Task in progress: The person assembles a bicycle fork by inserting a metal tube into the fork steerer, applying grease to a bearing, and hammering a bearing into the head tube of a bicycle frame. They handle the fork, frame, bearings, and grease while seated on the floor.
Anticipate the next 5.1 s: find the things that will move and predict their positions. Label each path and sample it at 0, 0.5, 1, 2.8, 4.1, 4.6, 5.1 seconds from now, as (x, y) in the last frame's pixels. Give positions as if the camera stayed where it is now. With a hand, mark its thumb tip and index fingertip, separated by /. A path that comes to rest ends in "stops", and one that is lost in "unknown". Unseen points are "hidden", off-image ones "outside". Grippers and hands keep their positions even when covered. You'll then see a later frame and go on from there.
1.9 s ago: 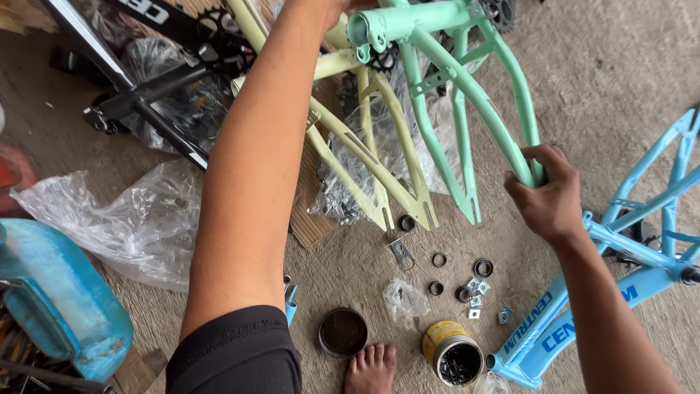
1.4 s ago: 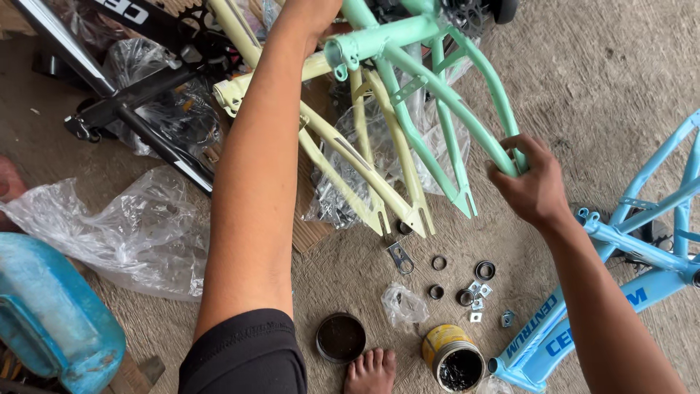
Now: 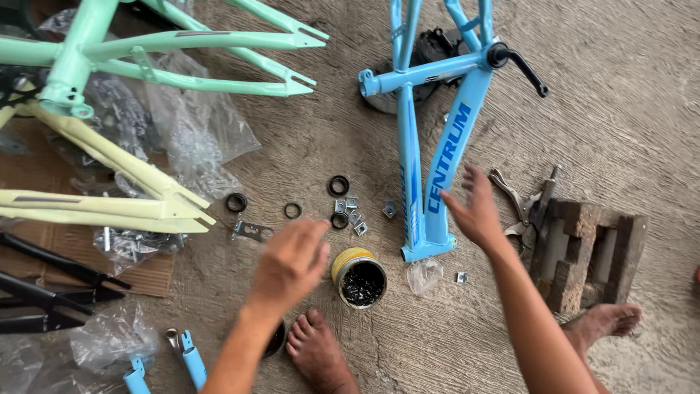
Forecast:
light blue Centrum bicycle frame: (440, 109) (438, 100) (509, 136) outside outside outside outside
left hand: (327, 243)/(324, 223) (338, 284)/(337, 266) (323, 326)/(316, 313) outside outside outside outside
right hand: (442, 193)/(468, 168) (437, 165)/(460, 155) (501, 210)/(511, 196) outside outside/(441, 382) outside/(436, 379) (436, 374)/(429, 350)

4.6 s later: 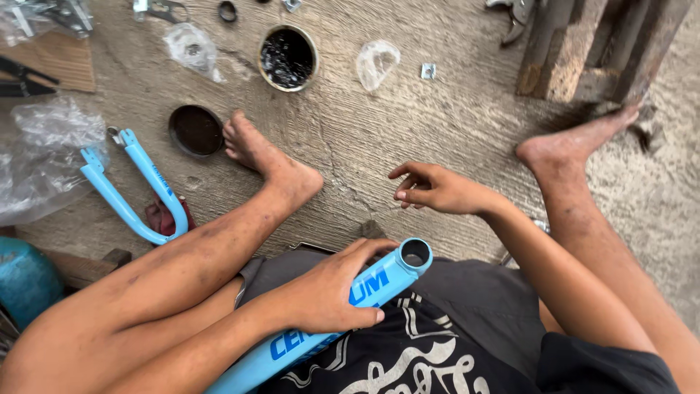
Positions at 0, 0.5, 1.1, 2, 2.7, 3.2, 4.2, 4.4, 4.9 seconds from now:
light blue Centrum bicycle frame: (290, 345) (313, 374) (354, 363) (360, 298) (381, 249) (359, 301) (331, 330) stops
black headset bearing cup: outside outside outside outside (289, 1) (397, 89) (407, 257) (402, 256) (398, 252)
left hand: (379, 317)/(398, 243) (389, 337)/(388, 253) (425, 313)/(436, 240) (400, 277)/(412, 216) (390, 264)/(401, 214) (400, 269)/(411, 216) (398, 281)/(414, 240) (399, 283)/(417, 238) (404, 283)/(414, 235)
right hand: (400, 195)/(390, 179) (395, 181)/(393, 163) (406, 184)/(408, 167) (391, 86)/(399, 64) (315, 8)/outside (425, 77)/(423, 71) (422, 247)/(427, 240) (417, 248)/(423, 241) (410, 244)/(415, 237)

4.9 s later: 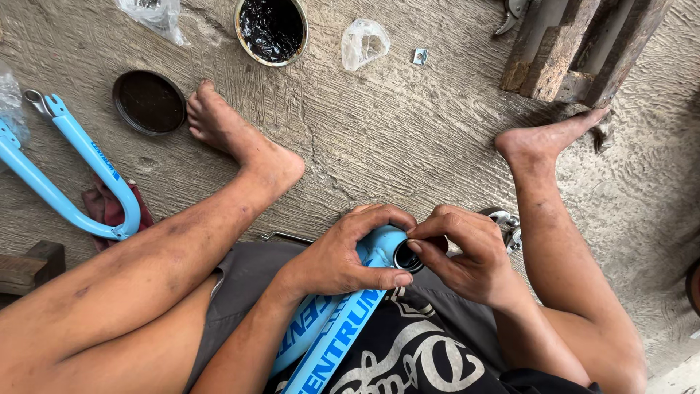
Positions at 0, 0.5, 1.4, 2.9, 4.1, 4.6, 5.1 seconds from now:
light blue Centrum bicycle frame: (323, 334) (327, 337) (321, 336) (338, 297) (333, 297) (321, 338) (328, 350)
black headset bearing cup: (409, 255) (402, 249) (398, 244) (392, 214) (402, 200) (406, 208) (432, 229)
left hand: (405, 284)/(412, 231) (404, 240)/(398, 230) (396, 229)/(408, 220) (395, 197)/(403, 196) (408, 214)/(416, 208) (409, 242)/(422, 213) (431, 261)/(442, 230)
right hand: (410, 241)/(418, 235) (404, 234)/(412, 232) (408, 218)/(374, 206) (420, 174)/(398, 166) (611, 103)/(577, 86) (614, 101)/(567, 64) (616, 92)/(573, 50)

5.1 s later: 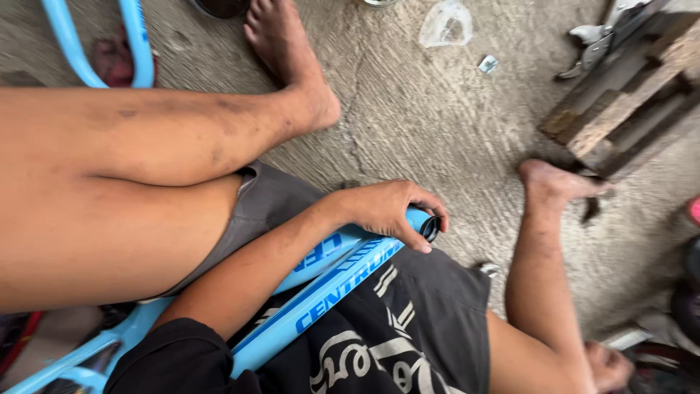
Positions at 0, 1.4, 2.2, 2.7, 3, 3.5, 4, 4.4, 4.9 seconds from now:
light blue Centrum bicycle frame: (290, 301) (303, 295) (295, 296) (297, 291) (302, 277) (301, 279) (296, 281) (309, 274) (317, 256)
black headset bearing cup: (431, 228) (431, 225) (426, 220) (418, 208) (412, 187) (415, 190) (415, 191) (417, 180) (410, 151)
claw hammer with black grip: hidden (478, 236) (493, 230) (494, 228) (460, 225) (487, 227) (464, 226) (493, 232) (445, 215)
left hand: (423, 254)/(442, 231) (428, 201)/(426, 208) (395, 186)/(382, 193) (389, 179)/(380, 186) (385, 171)/(377, 176) (392, 167)/(383, 175) (385, 169)/(383, 174) (389, 160)/(379, 167) (379, 140)/(370, 151)
right hand: (633, 175)/(611, 124) (475, 238)/(482, 234) (484, 245)/(486, 235) (493, 226)/(481, 227) (462, 233)/(470, 202) (473, 247)/(493, 216) (467, 229)/(471, 206) (480, 226)/(485, 208) (448, 226)/(461, 189)

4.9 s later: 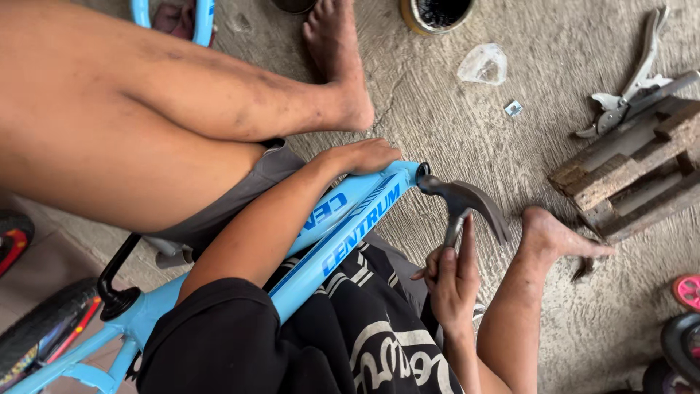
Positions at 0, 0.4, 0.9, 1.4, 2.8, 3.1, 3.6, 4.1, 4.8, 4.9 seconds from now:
light blue Centrum bicycle frame: (312, 257) (304, 262) (294, 274) (287, 257) (353, 190) (324, 214) (295, 268) stops
black headset bearing cup: (423, 175) (422, 183) hidden hidden (633, 146) (579, 171) (440, 238) (428, 235) stops
claw hammer with black grip: (452, 235) (447, 244) (469, 255) (477, 236) (447, 230) stops
left hand: (396, 158)/(385, 167) (398, 165)/(390, 173) (396, 175)/(394, 179) (392, 177)/(374, 188) (400, 164)/(376, 183) (397, 174)/(375, 185) (407, 199)/(381, 208) (414, 202)/(385, 209) stops
right hand: (451, 249)/(469, 217) (446, 261)/(470, 224) (464, 264)/(495, 228) (472, 234)/(496, 206) (628, 149)/(636, 142) (609, 191)/(620, 183) (442, 256)/(450, 246) (434, 253)/(435, 239) (429, 257)/(432, 241) (430, 257)/(432, 241)

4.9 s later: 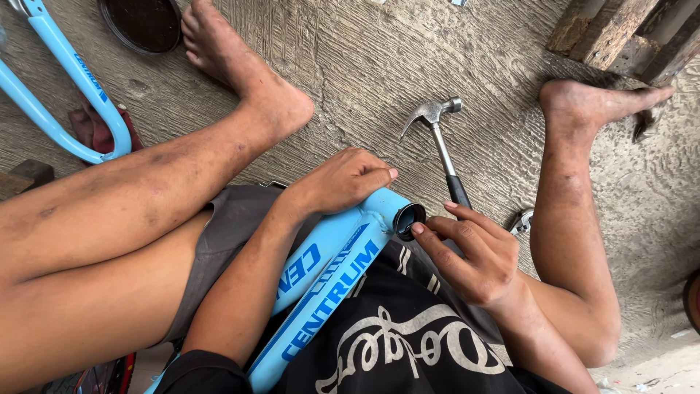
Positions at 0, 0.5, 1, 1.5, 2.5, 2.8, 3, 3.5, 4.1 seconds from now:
light blue Centrum bicycle frame: (308, 298) (310, 307) (323, 315) (327, 309) stops
black headset bearing cup: (410, 222) (423, 233) (459, 230) (445, 222) (436, 219) (436, 217) (442, 229) stops
claw hammer with black grip: (450, 170) (450, 170) (450, 170) (450, 170) (541, 213) (525, 202) (535, 205) (543, 223) (545, 221)
left hand: (395, 174)/(374, 194) (426, 268)/(445, 229) (441, 260)/(464, 234) (435, 253)/(457, 227) (427, 255)/(456, 225) (424, 249)/(449, 213) (432, 259)/(465, 218) (428, 261)/(456, 225) (429, 259)/(450, 232)
right hand: (424, 236)/(416, 223) (432, 249)/(432, 234) (467, 241)/(465, 236) (484, 203)/(497, 172) (517, 233)/(541, 203) (495, 219)/(525, 190) (508, 225)/(533, 196) (507, 238)/(541, 207) (517, 238)/(538, 209)

